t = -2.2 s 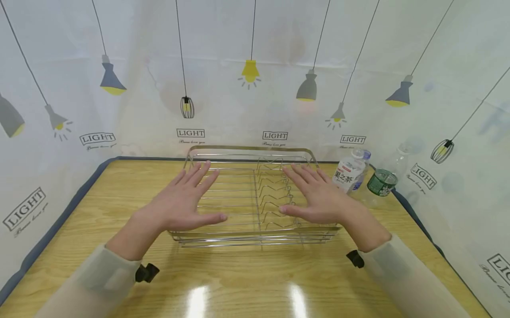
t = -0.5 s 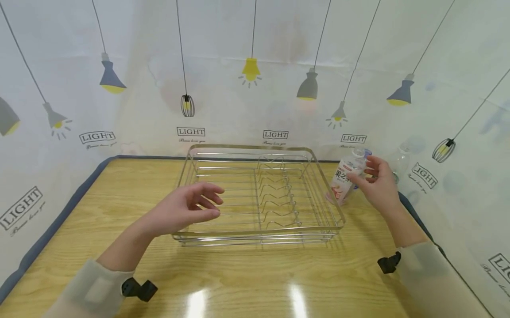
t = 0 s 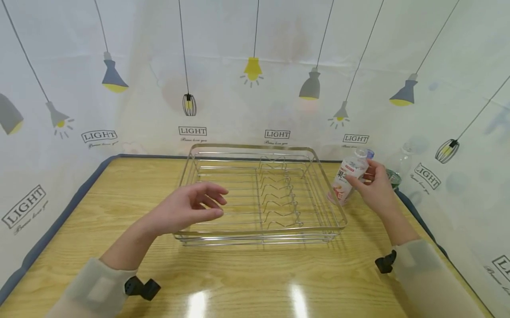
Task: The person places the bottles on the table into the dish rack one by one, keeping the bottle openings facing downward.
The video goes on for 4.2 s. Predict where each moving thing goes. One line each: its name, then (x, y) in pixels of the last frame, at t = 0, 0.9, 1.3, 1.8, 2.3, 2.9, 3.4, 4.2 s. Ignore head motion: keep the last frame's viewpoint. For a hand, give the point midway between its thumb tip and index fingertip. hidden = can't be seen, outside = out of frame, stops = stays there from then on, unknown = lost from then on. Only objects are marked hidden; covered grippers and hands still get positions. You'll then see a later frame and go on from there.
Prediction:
pink and white peach tea bottle: (347, 177) (358, 162) (340, 158) (303, 165) (276, 179) (270, 183) (261, 177) (256, 179)
left hand: (227, 201) (233, 200) (235, 197) (246, 190) (259, 173) (262, 175) (247, 171) (235, 174)
right hand: (353, 167) (359, 149) (342, 145) (306, 153) (279, 169) (270, 174) (279, 178) (283, 184)

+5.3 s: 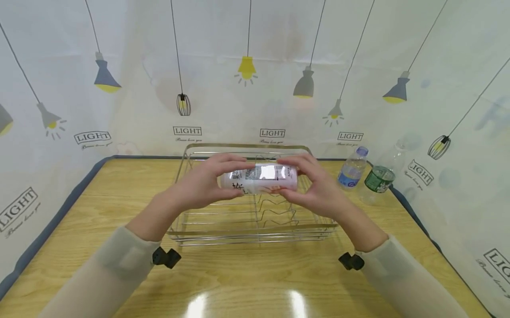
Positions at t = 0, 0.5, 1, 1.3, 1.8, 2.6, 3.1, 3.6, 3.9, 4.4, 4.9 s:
pink and white peach tea bottle: (257, 178) (255, 176) (245, 159) (242, 158) (249, 161) (249, 157) (247, 141) (241, 130) (233, 124) (218, 121) (204, 126)
left hand: (248, 180) (249, 178) (238, 160) (237, 156) (243, 157) (230, 157) (182, 176) (177, 204) (180, 204) stops
right hand: (278, 176) (278, 170) (286, 161) (274, 163) (260, 152) (257, 146) (256, 132) (250, 120) (243, 115) (228, 112) (214, 118)

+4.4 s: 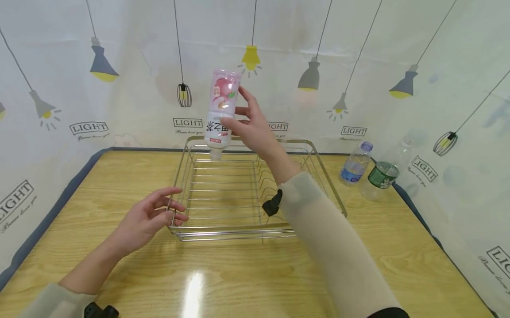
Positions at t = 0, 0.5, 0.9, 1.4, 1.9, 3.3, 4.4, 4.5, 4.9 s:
pink and white peach tea bottle: (222, 114) (206, 118) (208, 130) (202, 140) (202, 142) stops
right hand: (231, 105) (217, 110) (217, 122) (212, 130) (212, 133) (211, 139) (216, 131) (218, 127) (224, 112)

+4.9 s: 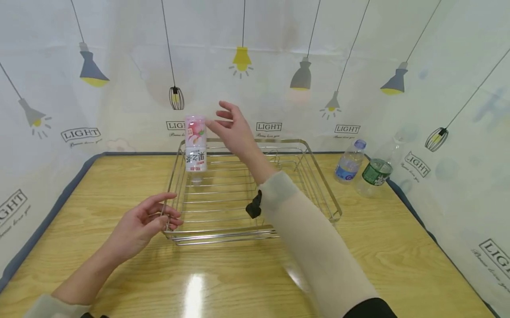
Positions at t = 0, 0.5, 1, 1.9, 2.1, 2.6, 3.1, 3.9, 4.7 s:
clear bottle with green label: (379, 168) (379, 168) (379, 168) (379, 168) (379, 168) (379, 168) (379, 168) (369, 152) (298, 158)
left hand: (179, 204) (179, 203) (179, 203) (179, 203) (179, 202) (179, 203) (179, 202) (166, 195) (213, 170)
right hand: (216, 114) (257, 123) (315, 140) (396, 149) (394, 150) (386, 155) (380, 155) (370, 135) (297, 140)

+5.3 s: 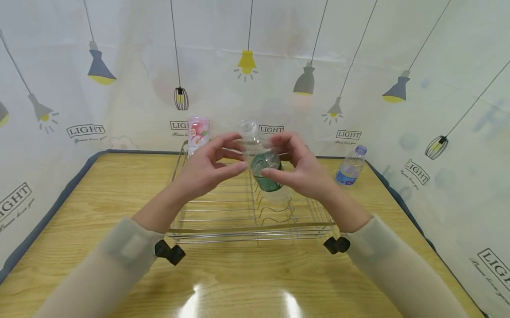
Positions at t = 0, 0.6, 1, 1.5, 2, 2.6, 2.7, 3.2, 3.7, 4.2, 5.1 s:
clear bottle with green label: (265, 167) (261, 171) (259, 168) (254, 166) (257, 168) (256, 171) (255, 171) (251, 167) (245, 155) (246, 155) (253, 149)
left hand: (247, 152) (250, 155) (236, 158) (225, 162) (225, 164) (240, 175) (243, 175) (242, 171) (240, 164) (243, 163) (218, 175)
right hand: (267, 157) (261, 161) (272, 163) (280, 167) (282, 168) (279, 161) (278, 157) (276, 146) (266, 149) (256, 147) (262, 142)

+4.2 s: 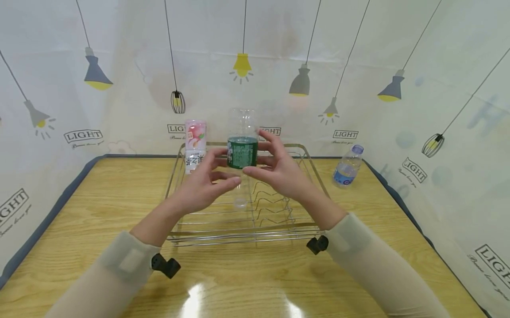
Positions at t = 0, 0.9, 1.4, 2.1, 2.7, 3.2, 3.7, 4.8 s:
clear bottle with green label: (242, 156) (249, 150) (250, 146) (245, 136) (226, 119) (215, 118) (218, 129) (219, 146)
left hand: (239, 164) (214, 176) (185, 184) (176, 206) (177, 209) stops
right hand: (252, 149) (257, 143) (258, 139) (254, 129) (235, 113) (225, 112) (226, 123) (225, 138)

